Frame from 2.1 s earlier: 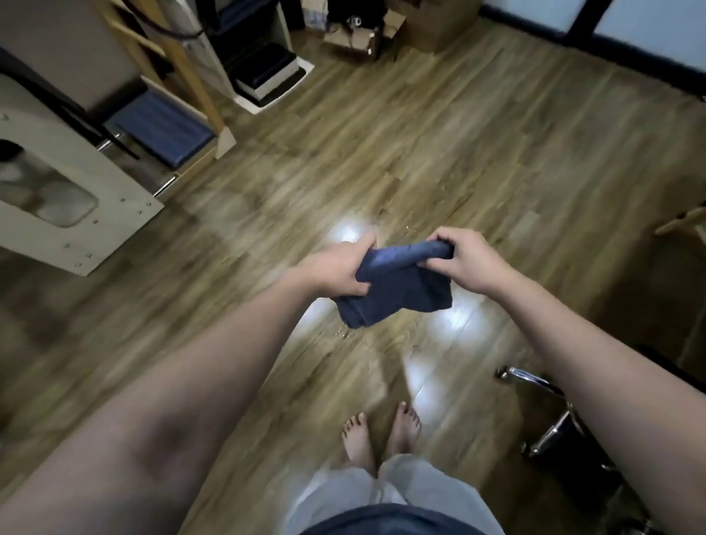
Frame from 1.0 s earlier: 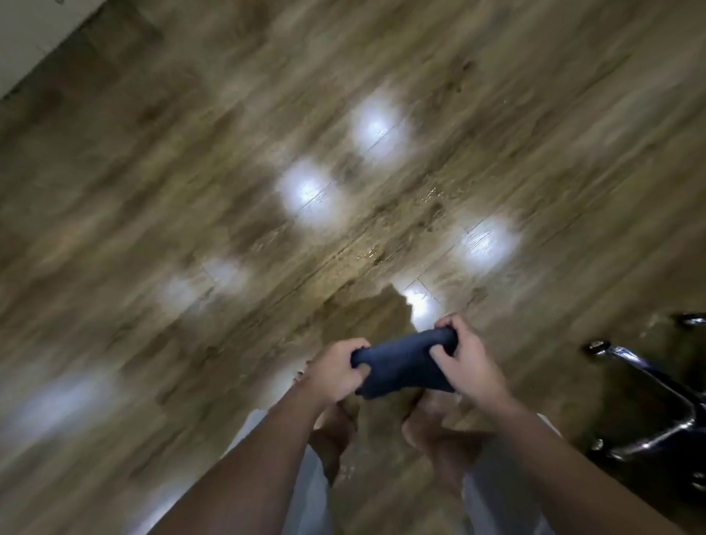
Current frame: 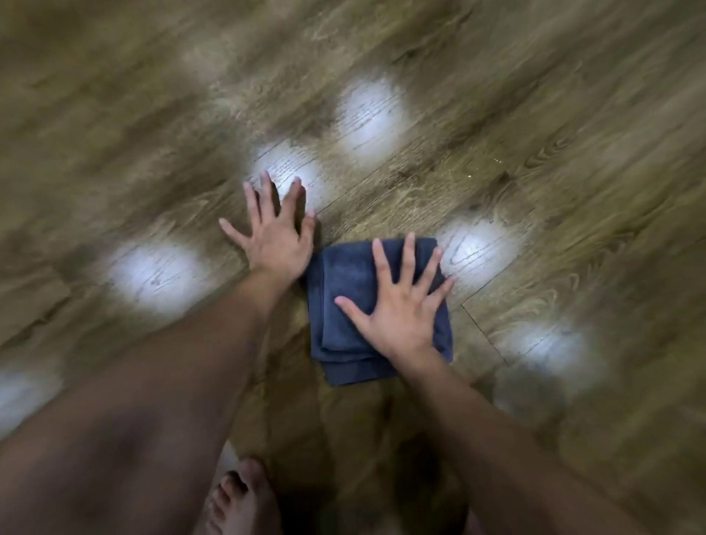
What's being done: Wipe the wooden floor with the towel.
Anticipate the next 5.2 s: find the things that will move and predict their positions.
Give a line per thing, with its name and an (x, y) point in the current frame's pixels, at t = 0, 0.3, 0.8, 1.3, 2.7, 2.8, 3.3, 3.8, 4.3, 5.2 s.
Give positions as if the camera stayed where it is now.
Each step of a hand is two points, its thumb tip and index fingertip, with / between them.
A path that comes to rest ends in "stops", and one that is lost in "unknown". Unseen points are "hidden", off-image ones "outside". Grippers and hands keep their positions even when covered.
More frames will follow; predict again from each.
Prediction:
blue towel: (377, 309) (373, 305) (377, 241) (430, 351) (439, 321) (453, 308) (466, 142) (478, 259) (505, 143) (567, 210)
left hand: (311, 211)/(297, 184) (297, 211)/(286, 183) (295, 209)/(287, 180) (349, 151)/(348, 136) (344, 144)/(328, 121) (346, 142)/(330, 122) (350, 143)/(338, 119) stops
right hand: (339, 296)/(380, 243) (335, 284)/(374, 242) (350, 216)/(368, 180) (412, 334)/(431, 299) (410, 317)/(444, 285) (431, 296)/(467, 272) (437, 126)/(470, 99) (451, 258)/(478, 228) (480, 120)/(516, 102) (558, 186)/(594, 183)

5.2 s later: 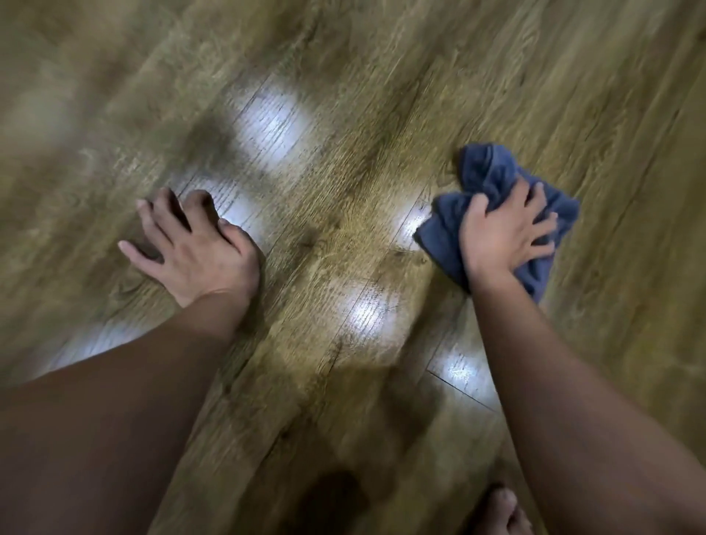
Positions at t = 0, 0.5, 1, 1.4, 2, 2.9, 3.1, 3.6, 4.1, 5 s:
blue towel: (499, 221) (368, 271) (565, 332) (490, 351) (514, 364) (227, 400) (260, 350) (410, 222) (233, 426) (197, 189)
left hand: (223, 228)/(198, 202) (223, 228)/(196, 205) (229, 224)/(200, 208) (374, 288)/(335, 219) (328, 277)/(314, 227) (133, 316)/(101, 284) (131, 313)/(95, 284) (138, 321)/(74, 293) (132, 323)/(90, 286) (95, 323)/(42, 285)
right hand: (480, 200)/(515, 183) (331, 282)/(344, 230) (542, 318)/(580, 295) (454, 349)/(479, 307) (489, 363)/(515, 322) (184, 438)/(182, 378) (232, 378)/(222, 325) (375, 212)/(398, 178) (226, 488)/(186, 450) (164, 225)/(161, 179)

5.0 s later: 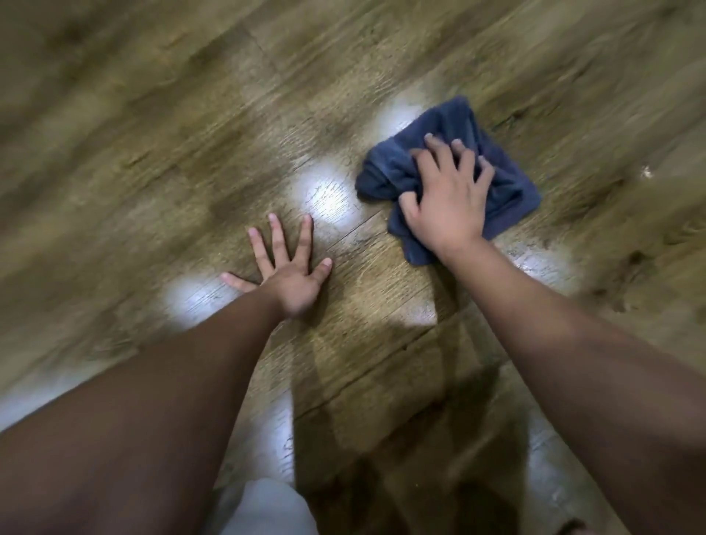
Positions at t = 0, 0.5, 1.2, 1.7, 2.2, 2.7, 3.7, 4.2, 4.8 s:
blue towel: (447, 179) (389, 346) (401, 213) (381, 362) (317, 142) (348, 297) (443, 241) outside (510, 155)
left hand: (331, 255)/(310, 215) (330, 239)/(312, 214) (330, 238)/(311, 214) (260, 243)/(221, 224) (251, 250)/(220, 221) (253, 249)/(218, 221) (253, 253)/(219, 224) (450, 179)/(431, 150) (440, 187)/(425, 154)
right hand: (411, 199)/(418, 163) (380, 380)/(355, 345) (372, 239)/(366, 197) (356, 398)/(340, 355) (286, 160)/(281, 120) (311, 318)/(318, 273) (414, 245)/(429, 207) outside (468, 147)/(501, 114)

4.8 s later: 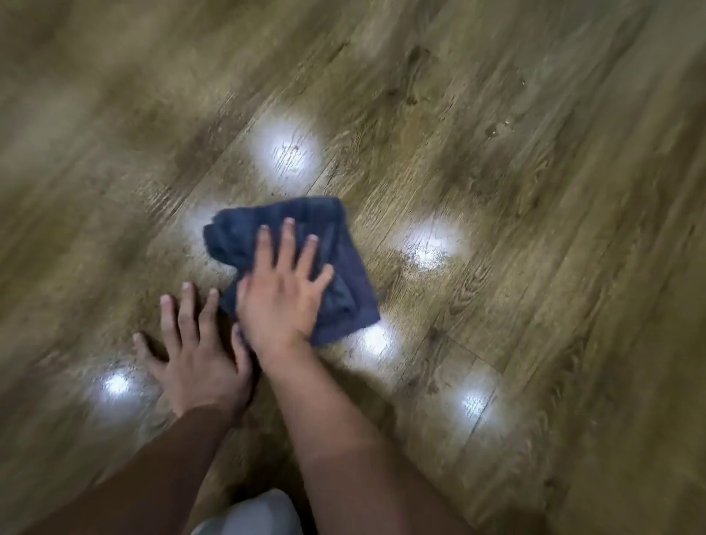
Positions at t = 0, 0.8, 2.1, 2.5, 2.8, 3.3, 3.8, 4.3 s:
blue towel: (295, 270) (556, 352) (347, 159) (480, 103) (404, 167) (380, 201) (466, 111) (556, 198)
left hand: (231, 330)/(206, 296) (257, 269)/(237, 252) (264, 137)/(255, 111) (267, 131)/(256, 114) (268, 134)/(258, 114) (267, 135)/(258, 117) (269, 134)/(260, 113) (265, 131)/(246, 121)
right hand: (247, 279)/(269, 234) (546, 340)/(581, 334) (322, 161)/(330, 122) (457, 94)/(480, 77) (371, 173)/(390, 136) (358, 210)/(362, 175) (448, 98)/(471, 78) (545, 188)/(574, 177)

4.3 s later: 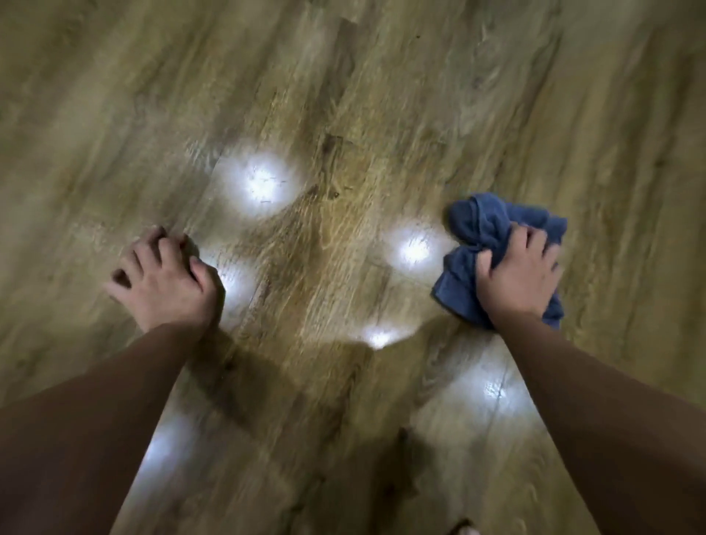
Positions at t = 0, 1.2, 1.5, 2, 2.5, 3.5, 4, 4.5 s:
blue towel: (501, 260) (572, 255) (542, 275) (523, 314) (544, 256) (374, 128) (351, 48) (349, 44)
left hand: (188, 264)/(167, 256) (323, 225)/(309, 206) (325, 225)/(310, 205) (324, 224)/(309, 206) (325, 224)/(308, 207) (323, 228)/(314, 210) (306, 196)/(299, 188) (223, 102)/(210, 92)
right hand: (487, 254)/(515, 234) (560, 246)/(583, 232) (519, 269)/(544, 247) (506, 323)/(507, 285) (527, 244)/(558, 234) (342, 123)/(353, 96) (323, 37)/(337, 15) (323, 38)/(334, 16)

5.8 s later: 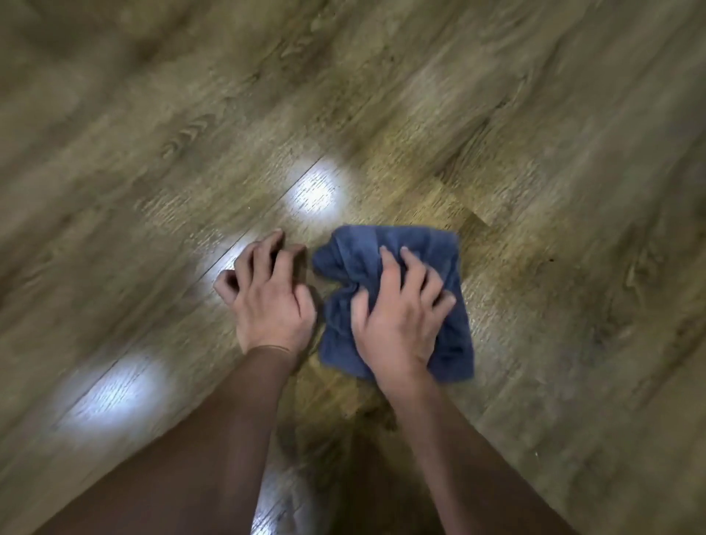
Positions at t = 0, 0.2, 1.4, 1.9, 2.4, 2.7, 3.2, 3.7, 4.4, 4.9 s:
blue towel: (395, 302) (392, 204) (391, 150) (176, 453) (345, 120) (332, 145) (258, 266) (411, 215) (534, 255) (454, 306)
left hand: (298, 289)/(298, 255) (300, 287)/(296, 255) (154, 258)/(87, 233) (134, 252)/(107, 239) (122, 246)/(111, 235) (124, 250)/(104, 232) (154, 253)/(102, 237) (339, 273)/(314, 248) (342, 271)/(311, 247) (340, 273)/(306, 249)
right hand: (364, 291)/(388, 256) (359, 193)/(380, 159) (359, 143)/(379, 114) (141, 502)/(127, 454) (317, 117)/(333, 83) (298, 140)/(314, 105) (222, 280)/(217, 236) (389, 218)/(401, 178) (511, 245)/(536, 219) (425, 306)/(436, 269)

